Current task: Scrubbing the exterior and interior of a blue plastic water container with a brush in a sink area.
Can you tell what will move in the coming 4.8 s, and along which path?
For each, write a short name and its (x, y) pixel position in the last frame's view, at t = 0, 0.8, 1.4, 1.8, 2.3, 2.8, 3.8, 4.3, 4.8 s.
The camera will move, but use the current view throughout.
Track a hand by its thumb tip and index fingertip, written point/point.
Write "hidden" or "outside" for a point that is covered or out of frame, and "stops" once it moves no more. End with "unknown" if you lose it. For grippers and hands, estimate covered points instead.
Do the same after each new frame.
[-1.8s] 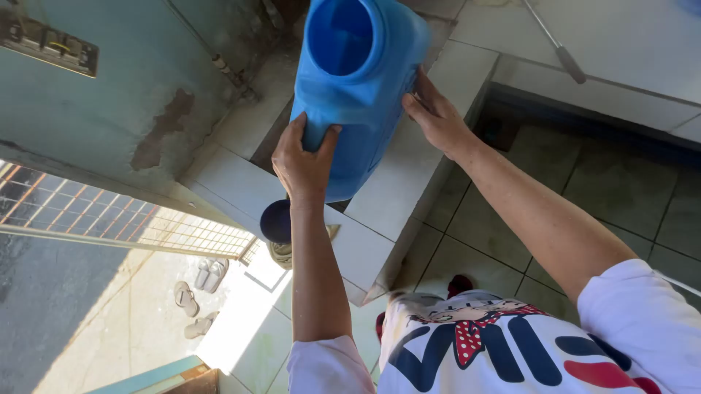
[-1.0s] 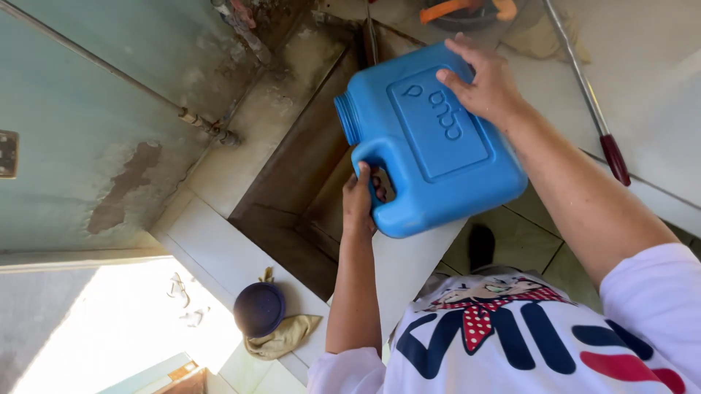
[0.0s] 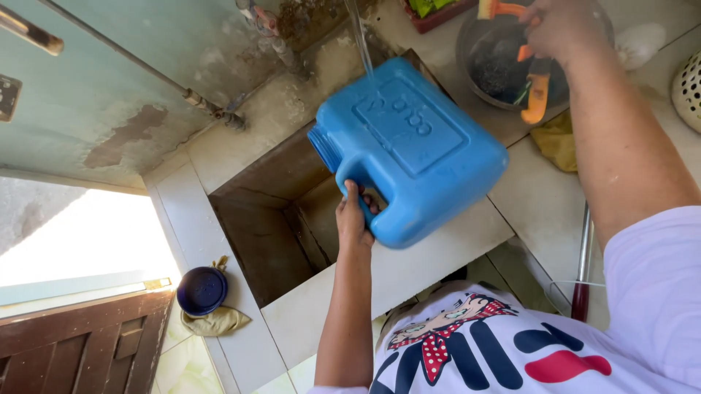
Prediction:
blue plastic water container: (411, 148) (434, 187) (437, 173) (422, 199) (419, 196) (413, 233) (415, 215) stops
orange scrub brush: (513, 11) (507, 14) (476, 107) (396, 243) (410, 240) (446, 248) (458, 272) (489, 226) (461, 210)
left hand: (348, 179)/(363, 189) (365, 211)/(377, 220) (373, 193)/(376, 203) (363, 204)/(363, 214) (359, 201)/(357, 211) (416, 207)/(411, 176) (417, 193)/(417, 165) (427, 206)/(419, 158) (445, 209)/(417, 164)
right hand: (530, 40)/(523, 34) (516, 20)/(512, 8) (482, 95)/(487, 84) (409, 231)/(412, 213) (424, 251)/(432, 232) (452, 243)/(465, 228) (474, 255)/(481, 236) (483, 224)/(499, 208) (459, 203)/(474, 191)

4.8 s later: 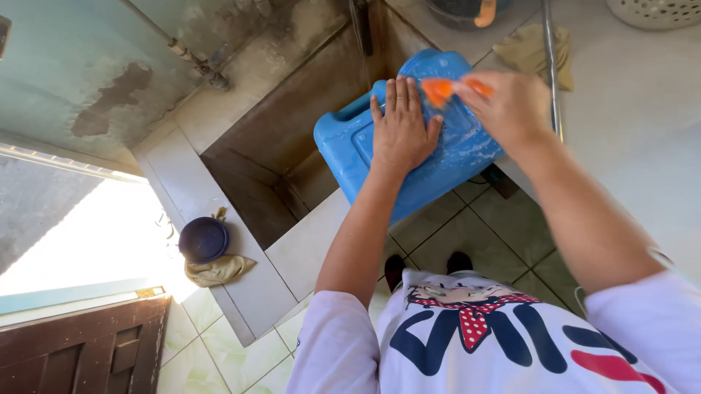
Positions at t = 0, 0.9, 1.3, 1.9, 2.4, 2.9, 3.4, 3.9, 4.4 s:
blue plastic water container: (414, 137) (420, 144) (423, 147) (427, 139) (434, 139) (429, 141) (424, 144) (392, 135) (388, 119)
orange scrub brush: (455, 90) (431, 107) (423, 125) (425, 140) (409, 160) (424, 184) (400, 190) (337, 187) (324, 170)
left hand: (439, 119)/(408, 80) (399, 108)/(398, 84) (395, 105)/(387, 100) (357, 104)/(356, 86) (357, 119)/(359, 114) (343, 115)/(344, 115) (339, 104)/(344, 103) (320, 89)/(325, 84) (320, 84)/(325, 78)
right hand: (452, 90)/(463, 84) (436, 115)/(442, 105) (424, 131)/(432, 119) (429, 148)/(434, 135) (408, 170)/(413, 155) (424, 194)/(419, 178) (401, 198)/(403, 181) (335, 194)/(344, 180) (321, 180)/(329, 167)

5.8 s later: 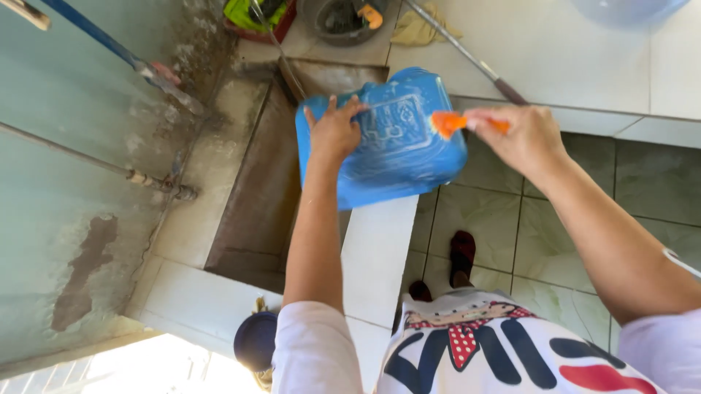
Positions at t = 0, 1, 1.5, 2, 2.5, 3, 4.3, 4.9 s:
orange scrub brush: (466, 123) (445, 184) (475, 150) (431, 110) (444, 120) (439, 121) (445, 141) (469, 158)
left hand: (362, 123)/(369, 107) (401, 107)/(396, 85) (395, 113)/(394, 89) (378, 111)/(363, 84) (393, 113)/(385, 84) (389, 112)/(383, 86) (407, 113)/(375, 86) (408, 108)/(372, 81)
right hand: (472, 124)/(474, 116) (458, 180)/(454, 166) (484, 153)/(482, 139) (434, 109)/(435, 101) (448, 128)/(449, 113) (441, 129)/(441, 114) (448, 149)/(450, 136) (468, 166)/(472, 149)

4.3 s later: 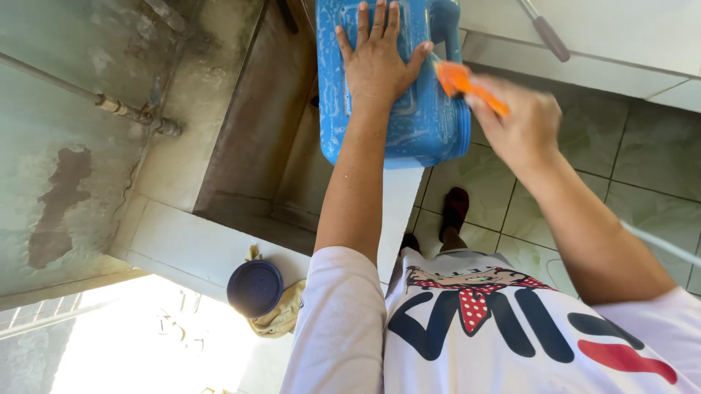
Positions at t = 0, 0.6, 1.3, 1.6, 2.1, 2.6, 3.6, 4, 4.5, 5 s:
blue plastic water container: (392, 79) (392, 72) (392, 69) (405, 73) (403, 70) (423, 56) (418, 60) (419, 60) (420, 59) (424, 62)
orange scrub brush: (469, 88) (492, 113) (454, 73) (454, 82) (450, 55) (461, 6) (426, 75) (434, 80) (411, 32) (399, 5)
left hand: (426, 46)/(392, 4) (429, 38)/outside (402, 32)/(393, 2) (402, 35)/(374, 1) (368, 20)/outside (400, 14)/outside (387, 31)/outside (391, 30)/outside (379, 34)/(368, 6) (382, 49)/(368, 11)
right hand: (470, 99)/(476, 82) (490, 122)/(498, 102) (455, 85)/(458, 65) (455, 98)/(454, 76) (453, 66)/(458, 44) (455, 19)/outside (431, 84)/(430, 62) (433, 101)/(434, 80) (413, 51)/(414, 30) (399, 17)/outside

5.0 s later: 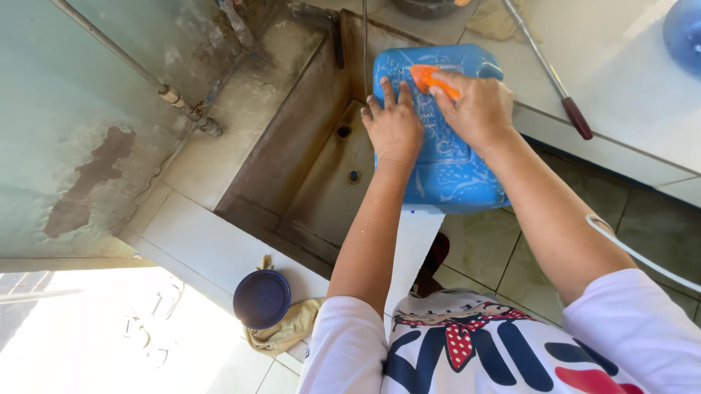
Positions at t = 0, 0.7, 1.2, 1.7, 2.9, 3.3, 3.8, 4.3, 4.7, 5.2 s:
blue plastic water container: (441, 128) (436, 125) (437, 127) (434, 127) (438, 121) (439, 122) (465, 116) (444, 78) (472, 64) (464, 62)
orange scrub brush: (435, 82) (471, 102) (464, 70) (455, 144) (491, 128) (433, 84) (450, 35) outside outside outside
left hand: (407, 113)/(400, 83) (431, 114)/(428, 82) (429, 112)/(428, 83) (411, 104)/(405, 79) (416, 105)/(410, 84) (402, 105)/(388, 81) (440, 104)/(417, 79) (498, 45)/(449, 20) (500, 89)/(493, 23) (503, 91)/(508, 35)
right hand: (434, 90)/(436, 75) (472, 111)/(476, 96) (466, 82)/(468, 68) (457, 152)/(458, 137) (491, 138)/(488, 122) (434, 85)/(435, 69) (449, 39)/(451, 26) outside outside outside

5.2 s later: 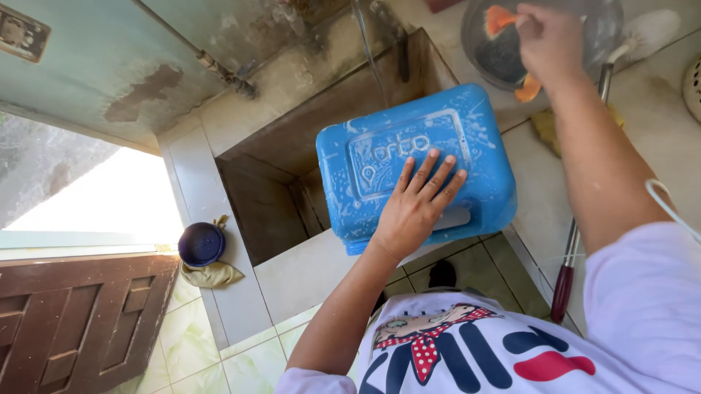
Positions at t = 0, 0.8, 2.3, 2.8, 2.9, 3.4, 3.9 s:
blue plastic water container: (414, 166) (404, 171) (350, 209) (357, 209) (360, 197) (360, 191) (373, 181)
orange scrub brush: (506, 20) (483, 175) (249, 215) (275, 174) (317, 155) (341, 214) (330, 258)
left hand: (439, 214)/(463, 173) (457, 248)/(451, 221) (312, 202)/(309, 188) (320, 203)/(314, 187) (321, 203)/(314, 185) (316, 194)/(307, 182) (320, 192)/(314, 183)
right hand: (525, 20)/(525, 6) (490, 181)/(496, 158) (251, 226)/(255, 201) (276, 183)/(287, 161) (311, 164)/(327, 146) (345, 227)/(358, 206) (331, 270)/(338, 246)

